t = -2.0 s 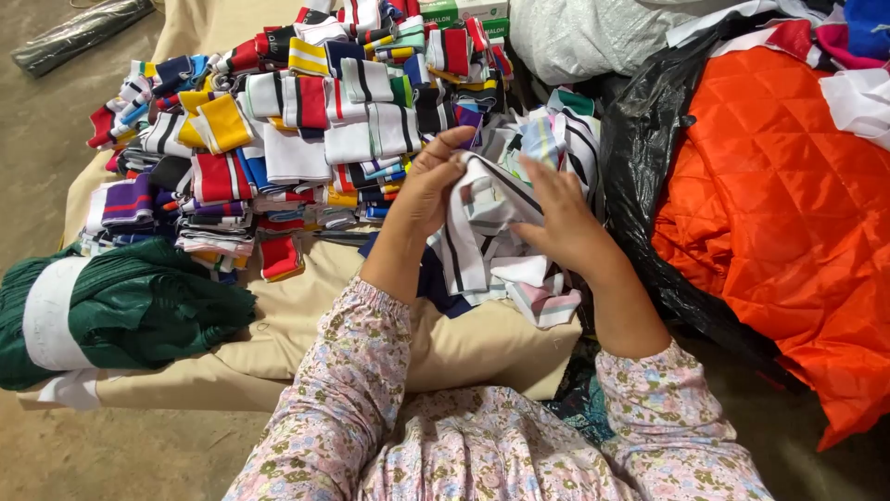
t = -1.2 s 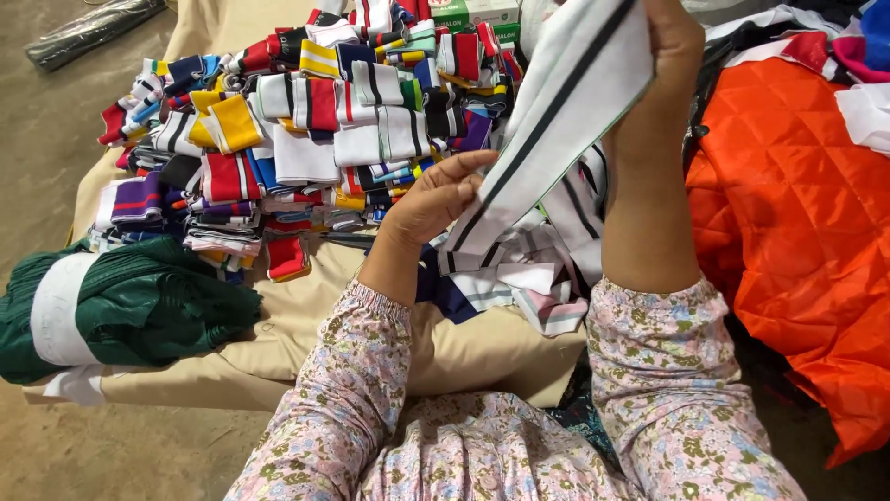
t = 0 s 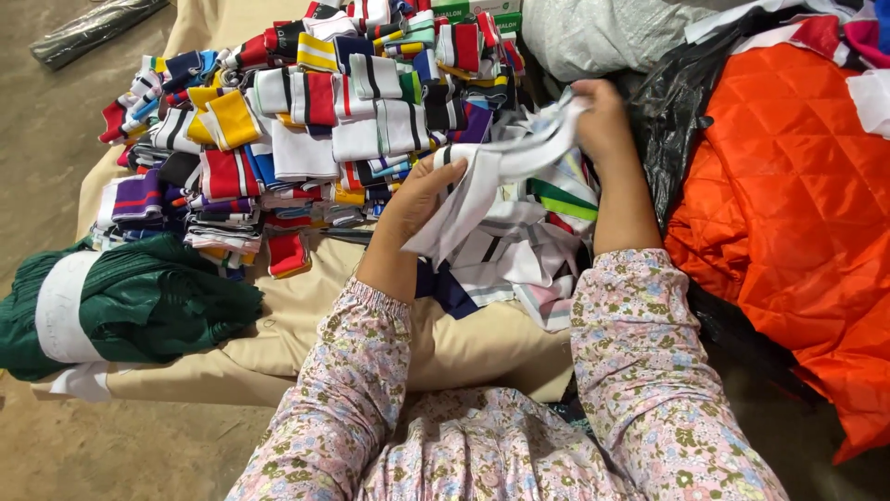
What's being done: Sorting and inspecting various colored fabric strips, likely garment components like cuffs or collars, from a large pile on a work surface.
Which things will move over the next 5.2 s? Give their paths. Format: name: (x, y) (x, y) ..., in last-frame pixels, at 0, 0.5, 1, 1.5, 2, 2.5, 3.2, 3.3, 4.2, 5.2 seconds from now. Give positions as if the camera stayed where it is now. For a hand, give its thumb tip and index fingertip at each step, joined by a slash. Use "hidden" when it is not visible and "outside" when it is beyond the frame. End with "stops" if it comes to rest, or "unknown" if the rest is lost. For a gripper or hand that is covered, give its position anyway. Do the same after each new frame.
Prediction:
white fabric strip with black stripe: (498, 161) (475, 170) (489, 172) (466, 174) (495, 180) (496, 174) (466, 171) (468, 169) (497, 187) (491, 200)
left hand: (464, 166)/(471, 160) (477, 164)/(477, 150) (487, 168)/(485, 169) (438, 137)/(464, 160) (496, 175)/(503, 172) (478, 174)/(466, 152) (449, 151)/(461, 140) (445, 144)/(466, 140) (471, 219)/(502, 236) (490, 165)/(487, 185)
right hand: (587, 119)/(573, 84) (473, 158)/(481, 163) (500, 114)/(499, 136) (473, 195)/(463, 171) (488, 143)/(481, 144) (509, 136)/(496, 130) (483, 189)/(464, 176) (488, 166)/(466, 166) (540, 106)/(536, 79) (511, 121)/(516, 86)

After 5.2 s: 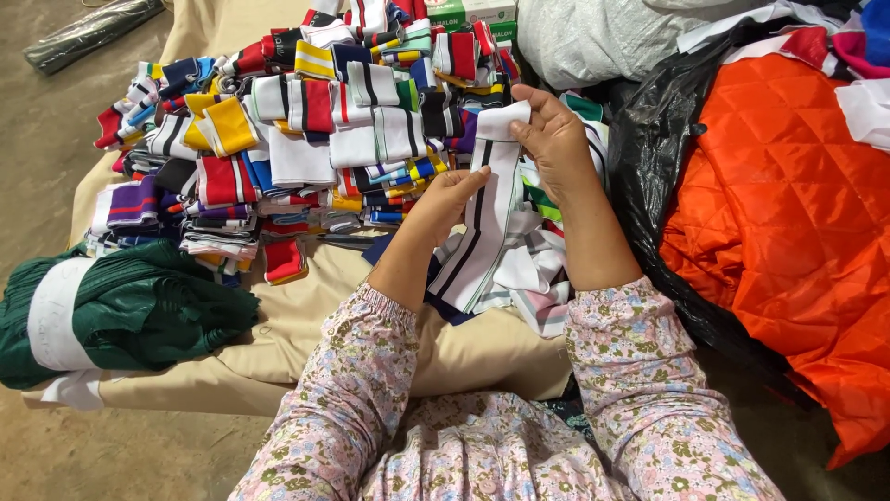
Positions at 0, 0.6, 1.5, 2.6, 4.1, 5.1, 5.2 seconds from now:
white fabric strip with black stripe: (489, 202) (499, 189) (459, 191) (476, 189) (505, 158) stops
left hand: (488, 167)/(485, 188) (499, 192)/(476, 207) (443, 147)/(454, 140) (463, 150)/(471, 143) (512, 180)/(512, 155) (505, 177)/(515, 180) (494, 164)/(512, 163)
right hand: (509, 124)/(513, 89) (546, 98)/(558, 65) (492, 212)/(467, 186) (499, 147)/(484, 132) (518, 110)/(516, 107) stops

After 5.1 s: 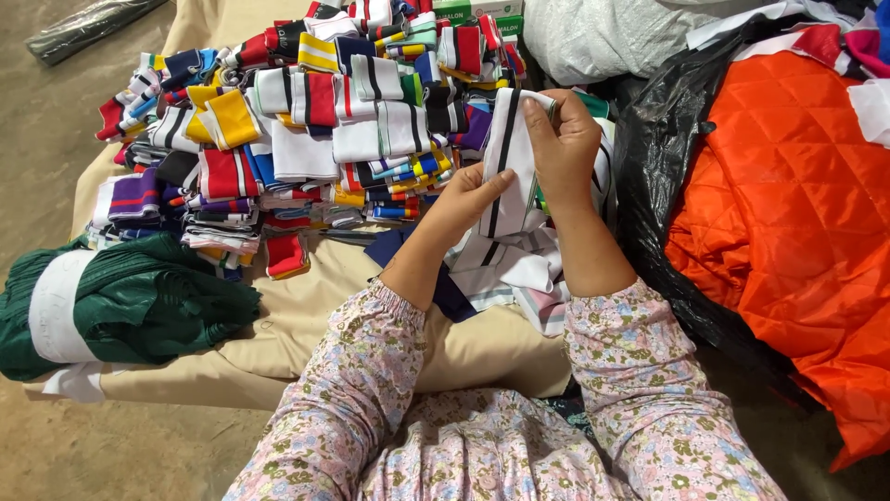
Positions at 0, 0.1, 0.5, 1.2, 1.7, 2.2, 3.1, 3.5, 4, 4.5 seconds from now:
white fabric strip with black stripe: (510, 156) (510, 158) (507, 165) (481, 182) (487, 173) (497, 162) (490, 170) (485, 167) (500, 156) (490, 159)
left hand: (511, 174)/(521, 178) (499, 161)/(518, 160) (498, 158)/(475, 184) (475, 135)/(484, 153) (485, 131)/(494, 144) (493, 133)/(502, 132) (482, 139)/(491, 153) (478, 138)/(487, 145) (494, 142)/(495, 130) (485, 151)/(492, 162)
right hand: (528, 102)/(530, 104) (526, 102)/(527, 103) (521, 107)/(524, 103) (491, 165)/(482, 149) (497, 154)/(489, 137) (499, 131)/(500, 129) (496, 145)/(496, 132) (510, 142)/(495, 124) (498, 143)/(498, 134) (500, 163)/(495, 143)

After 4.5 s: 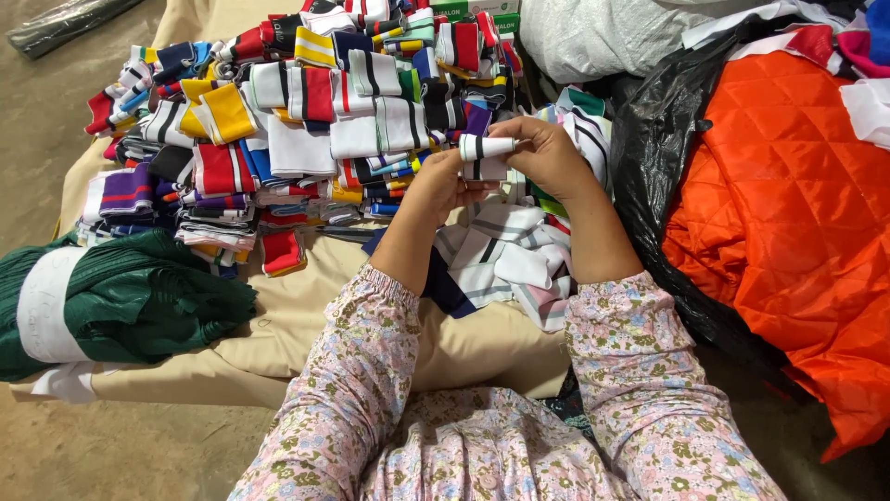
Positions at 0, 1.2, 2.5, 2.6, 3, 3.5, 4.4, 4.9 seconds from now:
white fabric strip with black stripe: (485, 154) (486, 138) (481, 151) (462, 160) (294, 202) (284, 228) (283, 230) (272, 227)
left hand: (481, 147)/(487, 157) (483, 135)/(491, 132) (484, 169)/(485, 144) (466, 177)/(466, 146) (292, 213)/(267, 174) (276, 234)/(248, 190) (277, 240)/(281, 226) (287, 252)/(294, 236)
right hand: (495, 158)/(491, 139) (492, 137)/(491, 136) (498, 149)/(495, 134) (496, 145)/(491, 129) (490, 140)/(485, 125) (493, 133)/(489, 117) (511, 121)/(505, 119) (497, 155)/(490, 147)

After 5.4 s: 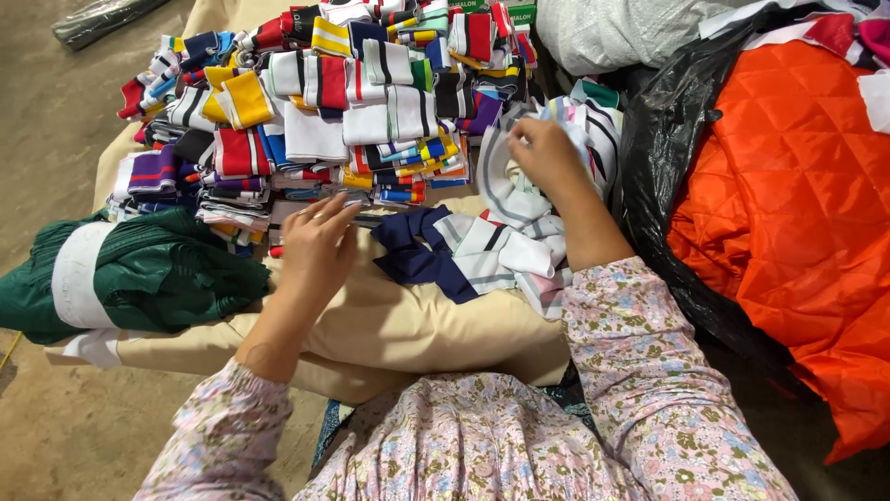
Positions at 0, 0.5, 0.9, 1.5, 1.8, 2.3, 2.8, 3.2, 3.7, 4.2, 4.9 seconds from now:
white fabric strip with grey and black stripes: (495, 170) (520, 148) (517, 167) (436, 89) (527, 135) (532, 119) (485, 154) (486, 136) (521, 138) (517, 148) (510, 128)
left hand: (353, 228)/(359, 210) (524, 174)/(523, 166) (488, 124)/(495, 110) (363, 56)/(348, 8) (451, 158)/(468, 95) (507, 153)/(510, 147) (460, 136)/(474, 117) (447, 132)/(458, 108) (505, 161)/(475, 173) (522, 167)/(513, 124) (456, 147)/(462, 122)
right hand: (510, 151)/(511, 149) (532, 107)/(527, 109) (523, 144)/(513, 152) (569, 108)/(560, 118) (591, 88)/(581, 64) (584, 95)/(588, 60) (501, 156)/(503, 103) (535, 149)/(521, 128) (558, 109)/(556, 99) (508, 131)/(518, 114) (556, 109)/(557, 109)

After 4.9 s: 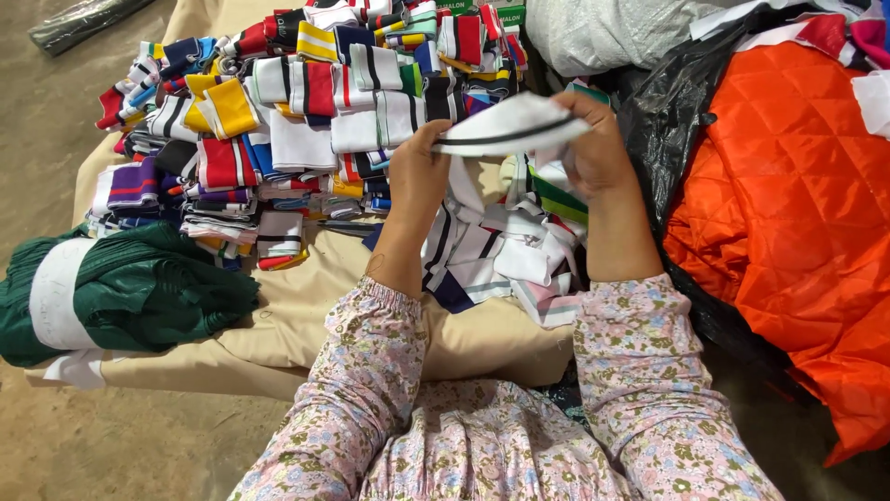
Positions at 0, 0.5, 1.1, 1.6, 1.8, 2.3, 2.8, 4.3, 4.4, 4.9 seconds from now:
white fabric strip with grey and black stripes: (498, 132) (467, 175) (493, 158) (490, 191) (506, 169) (536, 145) (530, 151) (513, 142) (503, 136) (476, 165)
left hand: (443, 150)/(449, 125) (457, 142)/(471, 120) (474, 169)/(484, 149) (487, 154)/(483, 105) (475, 134)/(507, 127) (505, 190)/(512, 197) (494, 168)/(506, 150) (477, 188)/(506, 151) (462, 175)/(491, 145) (498, 153)/(491, 143)
right hand: (544, 110)/(546, 110) (504, 140)/(492, 128) (555, 129)/(543, 142) (480, 158)/(484, 152) (516, 117)/(511, 114) (581, 87)/(579, 101) (560, 98)/(558, 96) (601, 76)/(597, 78) (618, 78)/(609, 87) (520, 106)/(512, 124)

